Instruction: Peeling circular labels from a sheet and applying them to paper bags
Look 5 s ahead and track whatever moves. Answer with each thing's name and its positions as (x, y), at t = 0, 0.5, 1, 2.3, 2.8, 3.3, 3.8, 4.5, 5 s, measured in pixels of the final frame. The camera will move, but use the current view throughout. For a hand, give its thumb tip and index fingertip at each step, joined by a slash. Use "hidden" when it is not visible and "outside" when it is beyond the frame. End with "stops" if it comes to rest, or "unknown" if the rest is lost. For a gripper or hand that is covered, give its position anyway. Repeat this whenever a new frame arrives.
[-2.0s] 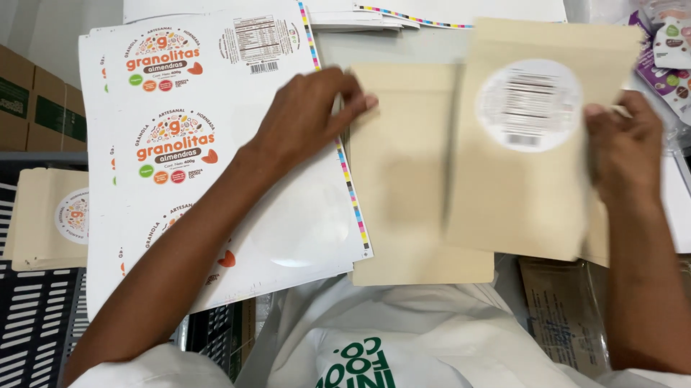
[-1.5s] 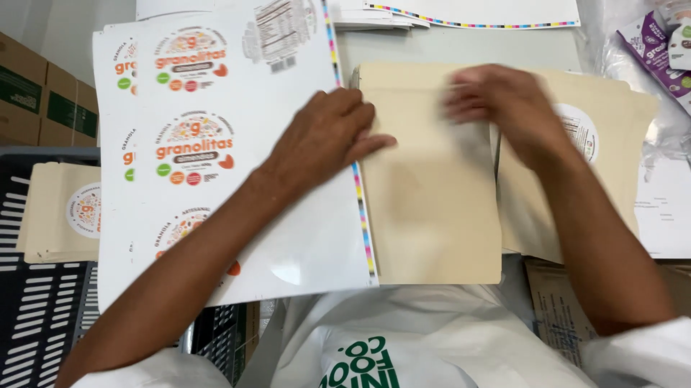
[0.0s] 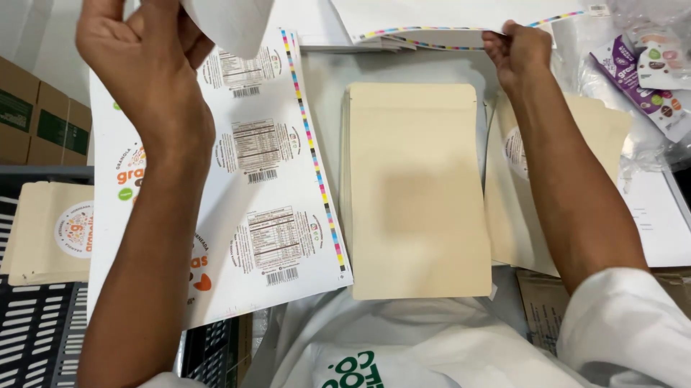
tan paper bag: (418, 191) (418, 191) (418, 191) (430, 188) (564, 167) (561, 184) stops
white printed label sheet: (464, 16) (450, 51) stops
white printed label sheet: (221, 178) (221, 178) (221, 178) (221, 178) (221, 178) (235, 166) (218, 168) (216, 167) (221, 161)
round nutrition label: (229, 22) (305, 34) (422, 150) (421, 148) (556, 132) (552, 148) stops
round nutrition label: (276, 245) (276, 245) (276, 245) (276, 245) (276, 245) (276, 245) (276, 245) (276, 215) (288, 213)
left hand: outside (254, 5)/(248, 34) (435, 186)/(411, 129) (388, 113)/(380, 91) (337, 300)/(330, 202) (356, 247)/(355, 228) (311, 242)/(311, 216) (308, 235)/(306, 225) (287, 223)/(289, 220)
right hand: (504, 29)/(501, 27) (482, 154)/(505, 111) (456, 133)/(445, 160) (456, 192)/(481, 153) (615, 147)/(630, 141) (381, 206)/(366, 222) (328, 230)/(320, 228) (338, 231)/(318, 219) (326, 212)/(354, 224)

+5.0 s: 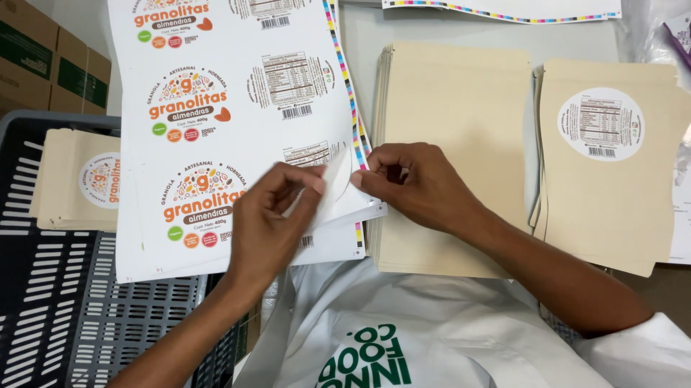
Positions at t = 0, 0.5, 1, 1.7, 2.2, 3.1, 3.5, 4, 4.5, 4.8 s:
white printed label sheet: (248, 113) (251, 110) (253, 117) (253, 117) (253, 117) (253, 117) (254, 133) (267, 143) (266, 144) (271, 151)
round nutrition label: (318, 172) (289, 99) (462, 145) (591, 138) stops
round nutrition label: (290, 84) (290, 84) (290, 84) (290, 84) (290, 84) (290, 84) (290, 84) (290, 84) (310, 116) (174, 31)
left hand: (312, 186)/(315, 182) (271, 138)/(270, 141) (426, 101)/(405, 122) (415, 75)/(404, 48) (414, 81)/(409, 43) (365, 240)/(366, 180) (380, 230)/(367, 242) (360, 165)/(345, 122) (276, 104)/(280, 128) (131, 26)/(141, 76)
right hand: (354, 177)/(382, 193) (388, 162)/(395, 179) (494, 110)/(490, 142) (459, 119)/(458, 86) (479, 198)/(470, 150) (626, 112)/(650, 95) (389, 127)/(380, 144) (364, 141)/(343, 126) (357, 145)/(364, 152) (364, 142)/(385, 150)

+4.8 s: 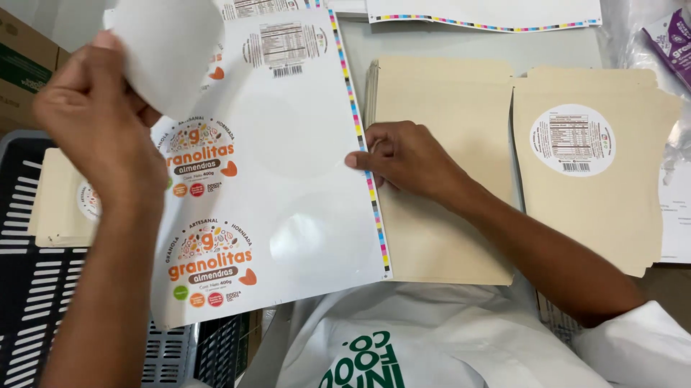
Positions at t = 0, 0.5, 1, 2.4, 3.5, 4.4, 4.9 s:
white printed label sheet: (265, 162) (251, 160) (251, 160) (252, 163) (286, 169) outside (484, 7)
round nutrition label: (167, 52) (444, 147) (445, 129) (607, 123) stops
round nutrition label: (285, 47) (285, 47) (285, 47) (285, 47) (341, 44) outside (451, 126)
left hand: (127, 47)/(137, 94) (411, 115)/(385, 119) (406, 104)/(395, 105) (362, 131)/(328, 75) (338, 69)/(340, 71) outside (434, 131)/(407, 90)
right hand: (355, 150)/(376, 158) (475, 121)/(471, 147) (470, 102)/(479, 124) (506, 92)/(495, 85) (367, 100)/(354, 84) outside (482, 109)/(495, 146)

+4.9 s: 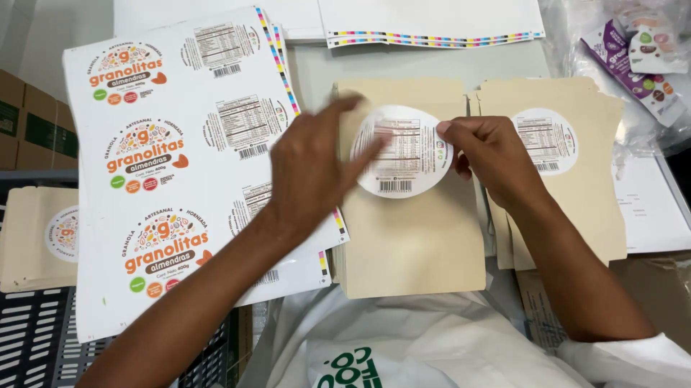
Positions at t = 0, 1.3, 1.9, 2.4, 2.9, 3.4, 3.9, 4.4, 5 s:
tan paper bag: (410, 189) (415, 189) (557, 171) stops
white printed label sheet: (205, 167) (205, 167) (205, 167) (205, 163) (209, 159) stops
round nutrition label: (402, 151) (401, 149) (547, 138) (538, 141) stops
round nutrition label: (257, 210) (257, 210) (257, 210) (257, 210) (257, 210) (258, 204) (181, 132) (403, 160) (405, 139)
left hand: (395, 151)/(367, 115) (365, 110)/(361, 91) (335, 251)/(325, 192) (342, 220)/(321, 195) (302, 221)/(301, 204) (293, 214)/(297, 206) (161, 144)/(166, 149) (375, 133)/(361, 152) (371, 112)/(354, 102)
right hand: (440, 126)/(455, 161) (446, 190)/(456, 144) (605, 140)/(626, 128) (333, 199)/(319, 205) (323, 211)/(311, 213) (329, 214)/(316, 206) (346, 200)/(336, 178) (438, 134)/(437, 164) (435, 116)/(455, 133)

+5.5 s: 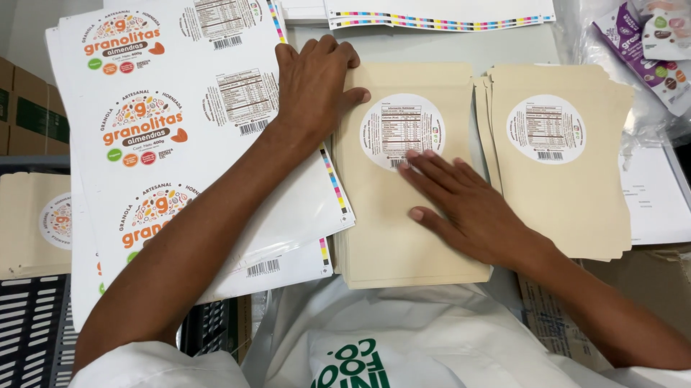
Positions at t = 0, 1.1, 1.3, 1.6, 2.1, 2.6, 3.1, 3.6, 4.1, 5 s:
tan paper bag: hidden (410, 175) (410, 175) (410, 175) (410, 175) (410, 175) (410, 175) (410, 175) (410, 175) (540, 151)
white printed label sheet: (205, 143) (206, 154) (228, 157) (226, 167) (225, 173) (230, 164) (213, 173) stops
round nutrition label: (246, 101) (246, 101) (246, 101) (246, 101) (254, 146) (212, 109) (350, 150) (402, 142) (395, 140) (526, 116)
left hand: (367, 97)/(352, 68) (338, 227)/(320, 228) (367, 246)/(354, 236) (315, 169)/(302, 150) (300, 164)/(292, 150) (165, 99)/(173, 120) (372, 197)/(369, 162) (365, 109)/(353, 124) (361, 100)/(348, 75) (286, 38)/(276, 28)
right hand: (415, 214)/(400, 165) (500, 107)/(491, 105) (350, 139)/(332, 147) (320, 155)/(301, 140) (309, 159)/(298, 149) (322, 164)/(324, 134) (383, 123)/(389, 156) (437, 112)/(450, 139) (401, 139)/(403, 111) (597, 114)/(612, 105)

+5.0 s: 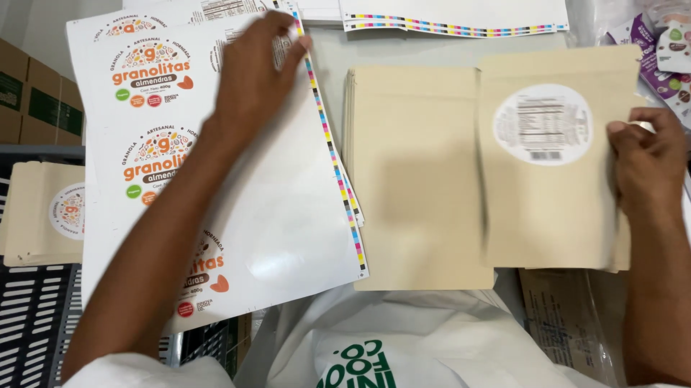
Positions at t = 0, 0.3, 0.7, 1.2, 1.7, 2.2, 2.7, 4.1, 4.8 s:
tan paper bag: (553, 160) (566, 171) (566, 171) (566, 171) (566, 171) (566, 171) (566, 171) (566, 171) hidden
tan paper bag: (419, 179) (419, 179) (419, 179) (419, 179) (419, 179) (419, 179) (419, 179) (427, 182) (557, 166)
white printed label sheet: (225, 167) (224, 169) (229, 170) (236, 165) (295, 142) (455, 4) (457, 15) stops
white printed label sheet: (130, 24) (130, 24) (130, 24) (130, 24) (130, 24) (130, 24) (130, 24) (130, 24) (216, 146)
round nutrition label: (543, 124) (544, 138) (544, 138) (544, 138) (544, 138) (544, 138) (544, 138) (544, 138) hidden
round nutrition label: (232, 52) (232, 52) (232, 52) (258, 33) (250, 12) outside (409, 127) (418, 139) (538, 120)
left hand: (307, 39)/(297, 29) (277, 3)/(265, 9) (274, 3)/(270, 13) (302, 48)/(286, 30) outside/(205, 2) outside (425, 157)/(388, 80) (387, 94)/(385, 75) (343, 225)/(328, 205)
right hand: (612, 125)/(627, 117) (530, 91)/(535, 83) (312, 82)/(315, 90) (296, 65)/(299, 59) (373, 60)/(378, 62) (513, 21)/(512, 17) (451, 104)/(440, 134) (457, 182)/(481, 148) (527, 130)/(523, 124)

